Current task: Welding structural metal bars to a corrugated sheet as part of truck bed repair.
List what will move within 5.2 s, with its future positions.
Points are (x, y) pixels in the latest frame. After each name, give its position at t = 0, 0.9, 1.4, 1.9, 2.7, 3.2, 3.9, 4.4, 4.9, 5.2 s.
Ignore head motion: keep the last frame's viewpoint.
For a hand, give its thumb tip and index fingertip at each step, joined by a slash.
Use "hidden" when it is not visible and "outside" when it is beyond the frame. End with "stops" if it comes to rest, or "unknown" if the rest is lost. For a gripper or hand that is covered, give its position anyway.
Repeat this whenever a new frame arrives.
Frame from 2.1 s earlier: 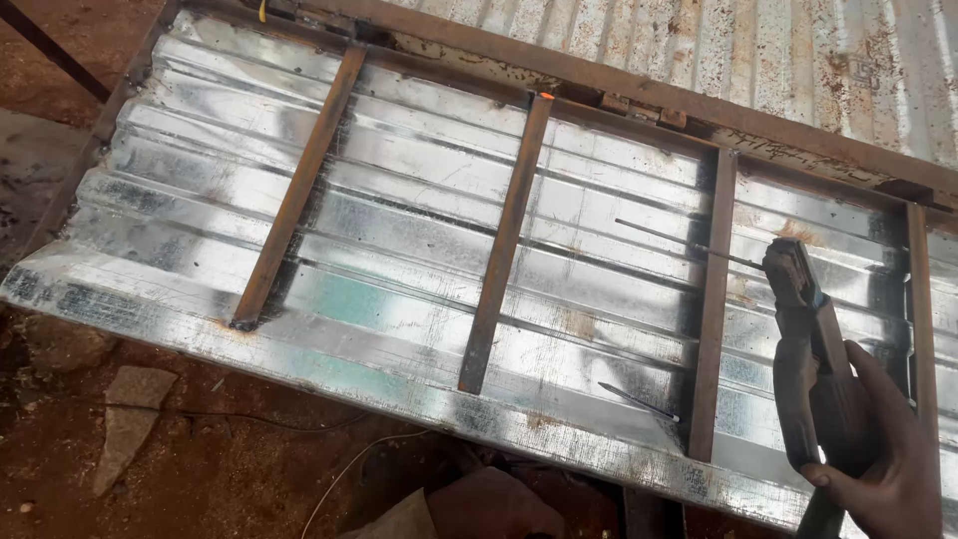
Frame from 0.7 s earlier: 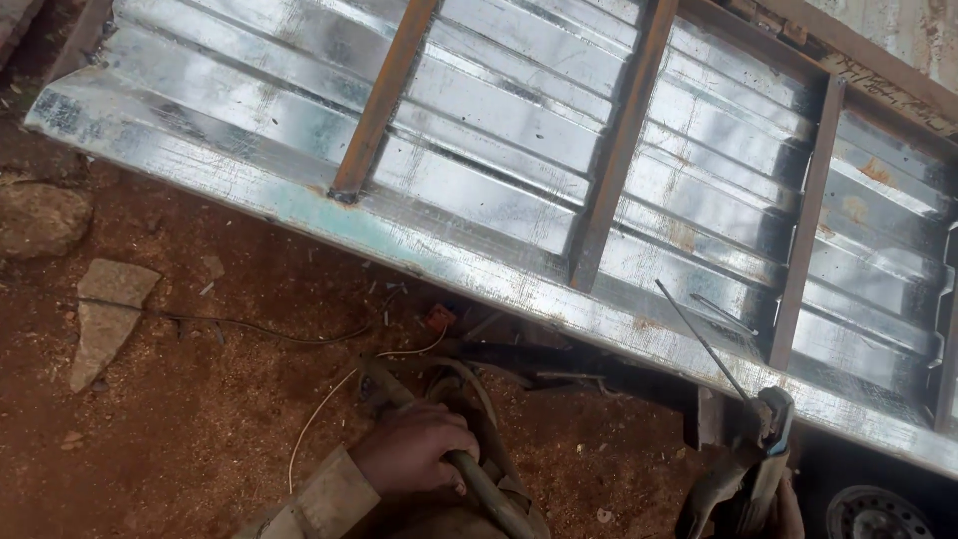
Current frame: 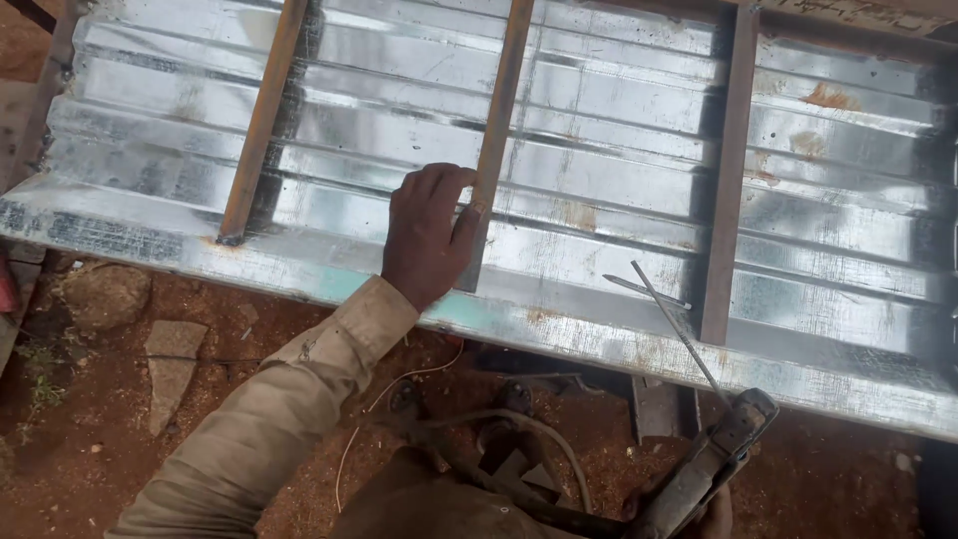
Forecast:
welding electrode holder with rod and cable: (704, 467) (580, 423) (543, 437) (548, 443) (571, 433) (553, 436) (551, 430) (559, 424) stops
left hand: (480, 208)/(478, 189) (465, 405)/(474, 394) (500, 501)/(528, 468) (507, 513)/(530, 479) (524, 509)/(551, 497) (509, 509)/(539, 476) (508, 495)/(541, 473) (518, 494)/(550, 471) (520, 489)/(553, 468) (518, 487)/(553, 459)
right hand: (704, 473)/(691, 455) (568, 491)/(607, 401) (517, 507)/(573, 425) (529, 508)/(584, 432) (585, 491)/(614, 431) (549, 502)/(585, 430) (529, 511)/(584, 420) (560, 491)/(597, 421) (541, 509)/(596, 417) (537, 509)/(591, 408)

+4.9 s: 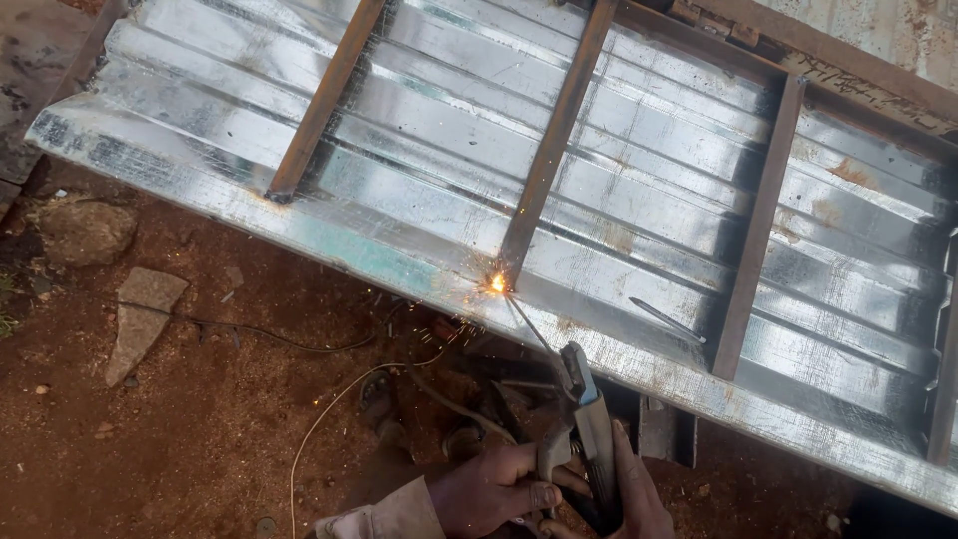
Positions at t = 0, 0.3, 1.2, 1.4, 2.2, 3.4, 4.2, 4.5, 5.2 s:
welding electrode holder with rod and cable: (588, 424) (588, 424) (591, 423) (592, 423) (597, 425) (591, 427) (579, 430) (579, 434) (707, 469)
left hand: (551, 481)/(578, 467) (551, 479)/(580, 458) (555, 481)/(585, 462) (555, 477)/(582, 467) (555, 477)/(583, 459) (534, 470)/(567, 466) (527, 475)/(554, 480) (518, 470)/(549, 470) (523, 527)/(558, 492)
right hand: (558, 506)/(621, 424) (555, 506)/(619, 415) (553, 510)/(620, 416) (553, 510)/(622, 412) (555, 514)/(622, 418) (544, 502)/(618, 420) (524, 505)/(608, 423) (528, 504)/(608, 428) outside/(669, 478)

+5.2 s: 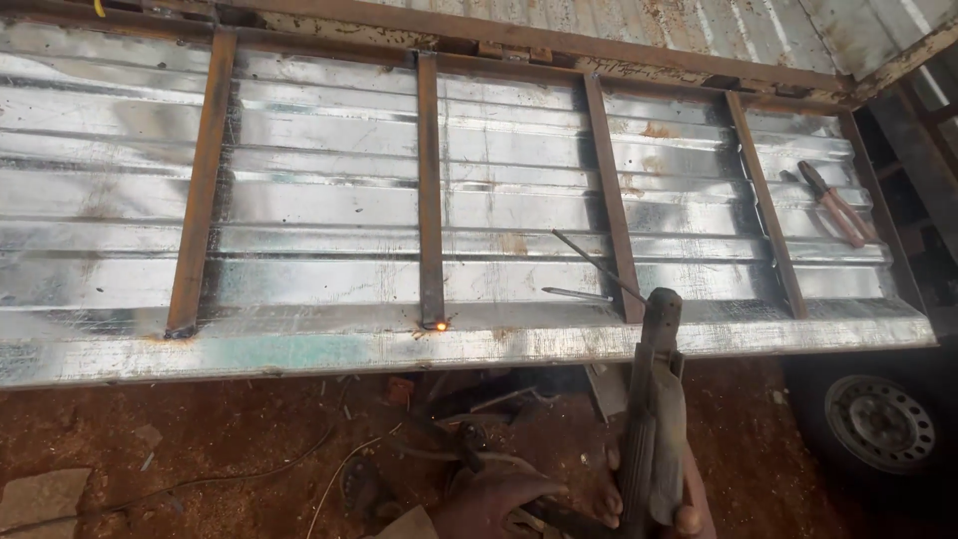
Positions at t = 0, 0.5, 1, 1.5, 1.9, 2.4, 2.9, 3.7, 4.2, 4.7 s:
welding electrode holder with rod and cable: (656, 404) (729, 241) (801, 80) (709, 75) (701, 78) (707, 78) stops

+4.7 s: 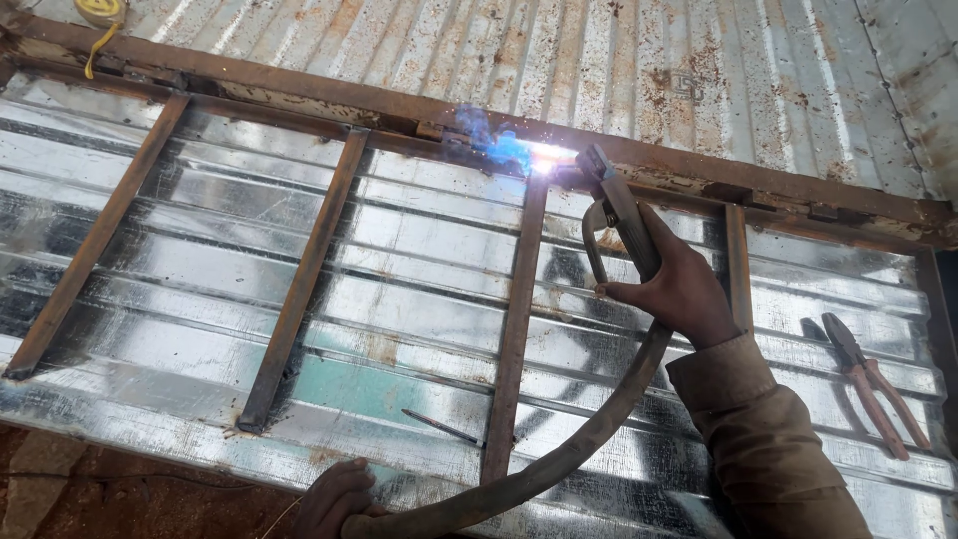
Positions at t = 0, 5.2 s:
welding electrode holder with rod and cable: (621, 213) (597, 246)
right hand: (603, 291)/(645, 203) (585, 253)/(586, 246)

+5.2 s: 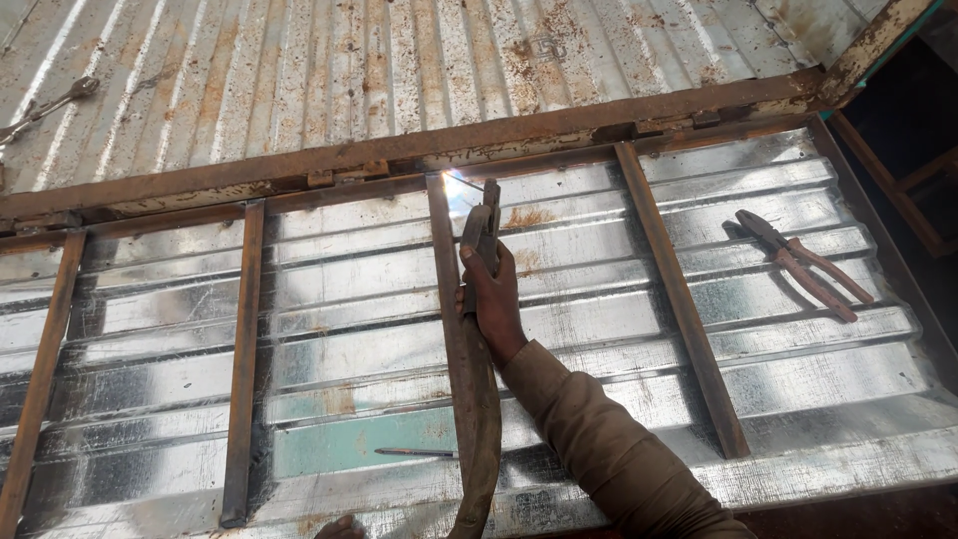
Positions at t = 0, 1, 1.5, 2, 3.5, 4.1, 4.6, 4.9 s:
welding electrode holder with rod and cable: (481, 240) (537, 237) outside outside outside stops
right hand: (465, 252)/(477, 241) (521, 268)/(538, 235) outside outside outside outside outside outside

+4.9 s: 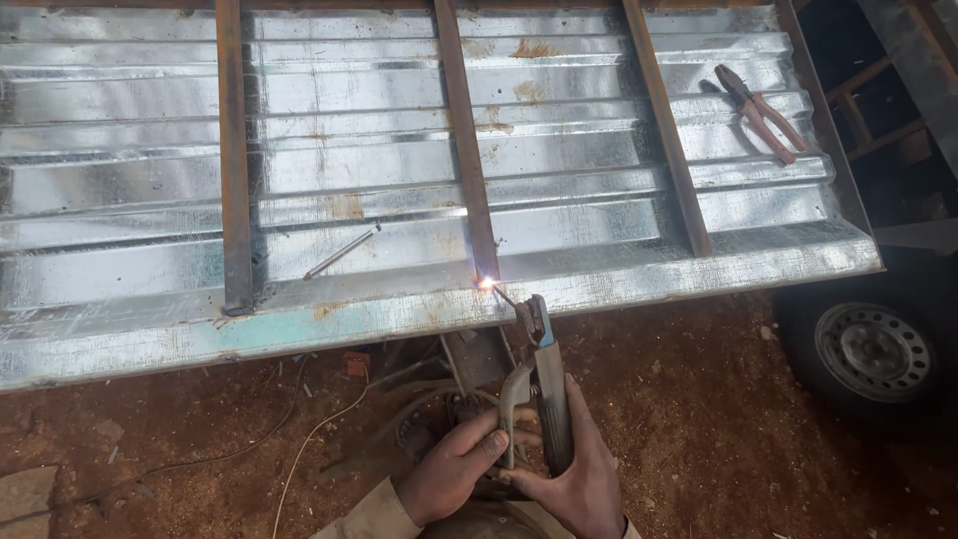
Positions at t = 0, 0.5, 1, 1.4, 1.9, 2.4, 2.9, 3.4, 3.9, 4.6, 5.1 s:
welding electrode holder with rod and cable: (545, 383) (548, 380) (551, 378) (554, 379) (544, 377) (546, 375) (546, 374) (550, 375) (548, 367) (752, 150) outside
left hand: (505, 430)/(534, 414) (509, 425)/(537, 412) (509, 423)/(540, 412) (511, 429)/(539, 417) (504, 423)/(533, 413) (507, 422)/(535, 411) (507, 419)/(537, 411) (507, 418)/(536, 411) (509, 415)/(539, 407) (569, 421)/(560, 404) (667, 301)/(658, 294)
right hand: (506, 472)/(573, 373) (511, 468)/(576, 370) (510, 466)/(580, 367) (509, 467)/(581, 369) (502, 467)/(567, 368) (503, 464)/(571, 364) (508, 465)/(575, 361) (506, 465)/(572, 364) (509, 461)/(571, 358) outside (898, 61)/outside

